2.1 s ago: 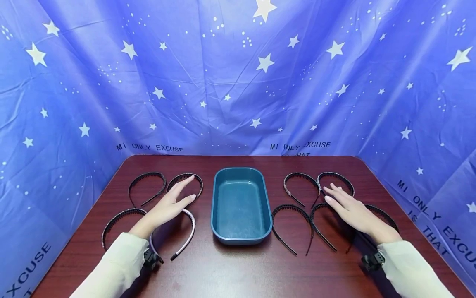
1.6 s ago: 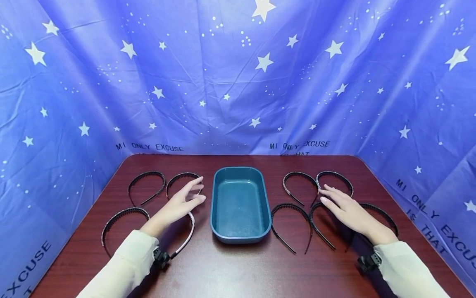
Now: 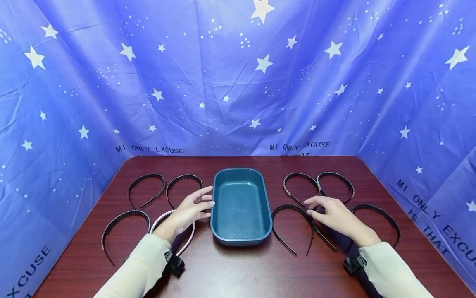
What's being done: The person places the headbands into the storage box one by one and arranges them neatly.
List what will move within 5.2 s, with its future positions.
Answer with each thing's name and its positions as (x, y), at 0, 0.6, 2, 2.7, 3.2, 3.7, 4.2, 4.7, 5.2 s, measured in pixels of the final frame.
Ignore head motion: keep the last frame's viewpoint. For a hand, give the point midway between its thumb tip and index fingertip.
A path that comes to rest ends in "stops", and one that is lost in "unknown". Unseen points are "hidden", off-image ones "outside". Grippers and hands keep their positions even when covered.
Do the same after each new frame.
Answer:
black toothed headband: (292, 226) (292, 226) (297, 224) (301, 216) (298, 210) (288, 208) (273, 207) (261, 207) (249, 204)
right hand: (310, 209) (306, 211) (309, 206) (314, 197) (312, 192) (302, 191) (288, 190) (275, 189) (263, 186)

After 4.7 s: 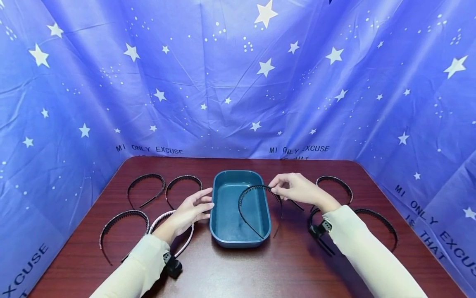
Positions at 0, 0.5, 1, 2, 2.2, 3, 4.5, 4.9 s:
black toothed headband: (260, 209) (248, 205) (241, 208) (236, 210) stops
right hand: (275, 191) (263, 188) (254, 191) (249, 194) (249, 194) (250, 194) (258, 195) (266, 196)

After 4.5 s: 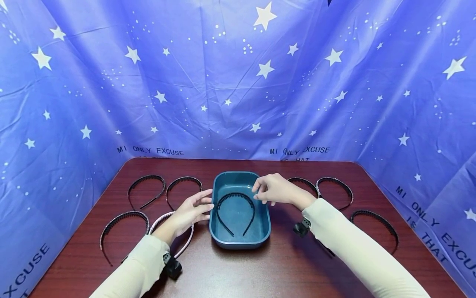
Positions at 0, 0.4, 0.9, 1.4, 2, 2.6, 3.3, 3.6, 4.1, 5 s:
black toothed headband: (325, 241) (325, 241) (325, 241) (325, 241) (325, 241) (325, 241) (325, 241) (325, 241) (331, 231) (333, 233)
right hand: (257, 196) (265, 197) (285, 196) (304, 195) (327, 197) (345, 203) (348, 214) stops

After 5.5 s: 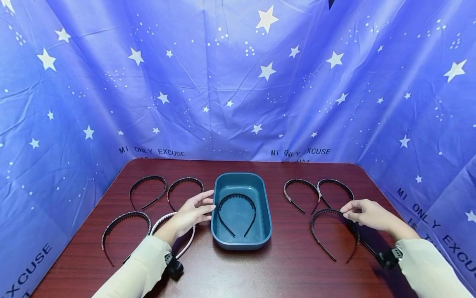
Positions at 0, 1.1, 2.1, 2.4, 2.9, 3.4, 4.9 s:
black toothed headband: (335, 233) (326, 221) (295, 212) (285, 211) (270, 210) (258, 208) (236, 209)
right hand: (347, 216) (336, 204) (307, 194) (297, 192) (281, 192) (269, 188) (250, 191)

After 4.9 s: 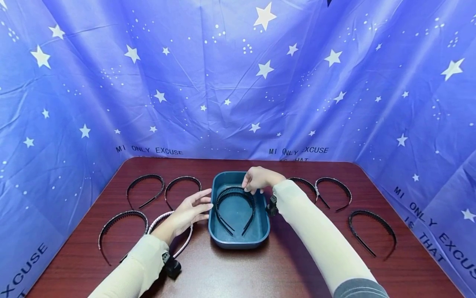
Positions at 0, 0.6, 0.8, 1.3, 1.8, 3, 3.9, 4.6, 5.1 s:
right hand: (248, 190) (248, 191) (248, 192) (248, 193) (247, 192) (247, 191) (252, 187) (262, 187) (277, 188)

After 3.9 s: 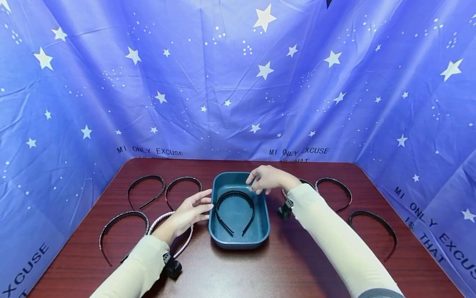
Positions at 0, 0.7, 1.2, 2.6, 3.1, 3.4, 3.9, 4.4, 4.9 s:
right hand: (252, 187) (262, 187) (277, 188) (336, 198) (356, 204) (368, 207) (381, 212) (387, 216) (388, 218)

